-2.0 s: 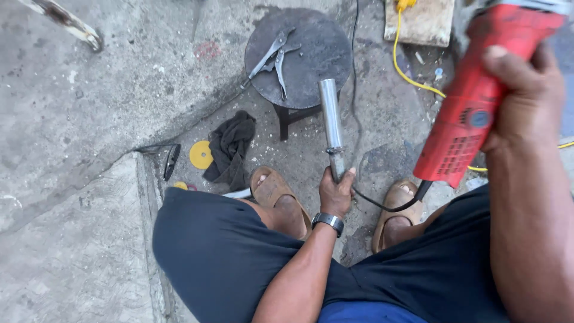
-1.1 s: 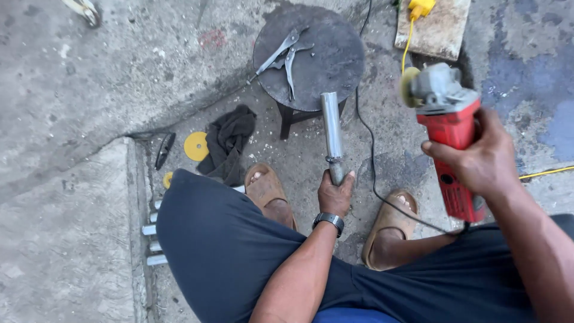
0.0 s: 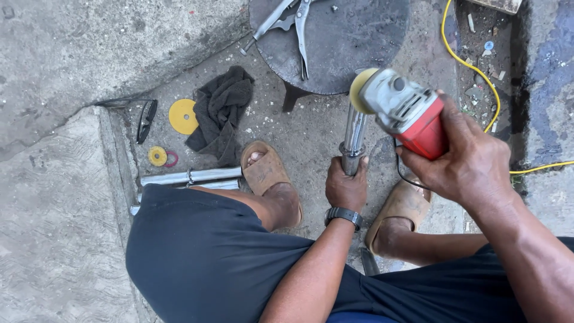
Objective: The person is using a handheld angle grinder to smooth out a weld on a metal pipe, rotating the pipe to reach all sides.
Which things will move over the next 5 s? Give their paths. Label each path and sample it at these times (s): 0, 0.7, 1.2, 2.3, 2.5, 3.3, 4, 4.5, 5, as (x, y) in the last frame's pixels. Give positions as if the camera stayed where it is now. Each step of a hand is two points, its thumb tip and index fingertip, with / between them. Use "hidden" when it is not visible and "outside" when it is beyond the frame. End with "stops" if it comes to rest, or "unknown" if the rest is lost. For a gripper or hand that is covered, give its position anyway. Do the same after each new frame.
red angle grinder: (414, 119) (422, 110) (425, 110) (419, 110) (436, 108) (410, 111) (422, 115) (444, 116) (421, 117)
shiny welded metal pipe: (354, 133) (354, 128) (349, 132) (344, 137) (343, 138) (340, 133) (353, 130) stops
left hand: (366, 159)/(349, 163) (366, 161)/(355, 163) (369, 166)/(364, 165) (363, 169)/(355, 155) (359, 170)/(356, 161) (360, 166)/(353, 156) (361, 166)/(358, 162) (361, 166)/(354, 159) (359, 165)/(352, 157)
right hand: (407, 150)/(445, 93) (409, 145)/(444, 88) (406, 133)/(433, 87) (400, 132)/(424, 90) (413, 129)/(443, 84) (395, 142)/(420, 97) (406, 144)/(435, 87) (421, 140)/(454, 95) (406, 144)/(433, 94)

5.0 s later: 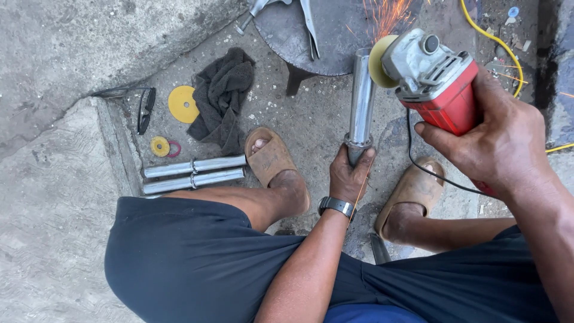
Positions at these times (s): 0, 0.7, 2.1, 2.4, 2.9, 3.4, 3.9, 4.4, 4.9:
red angle grinder: (442, 97) (450, 96) (438, 98) (442, 93) (458, 90) (434, 101) (438, 89) (436, 96) (484, 93)
shiny welded metal pipe: (361, 112) (359, 119) (358, 116) (358, 116) (357, 125) (356, 113) (352, 122) (355, 124) (354, 132)
left hand: (371, 151)/(363, 142) (359, 152)/(361, 146) (376, 153)/(362, 146) (375, 152)/(364, 145) (372, 158)/(365, 148) (373, 152)/(356, 142) (362, 154)/(361, 146) (356, 152)/(362, 145) (358, 158)/(372, 157)
right hand: (425, 128)/(457, 70) (430, 125)/(464, 69) (423, 132)/(462, 67) (425, 126)/(456, 70) (431, 113)/(471, 75) (419, 134)/(464, 62) (421, 119)/(455, 84) (417, 126)/(447, 77) (454, 93)/(481, 58)

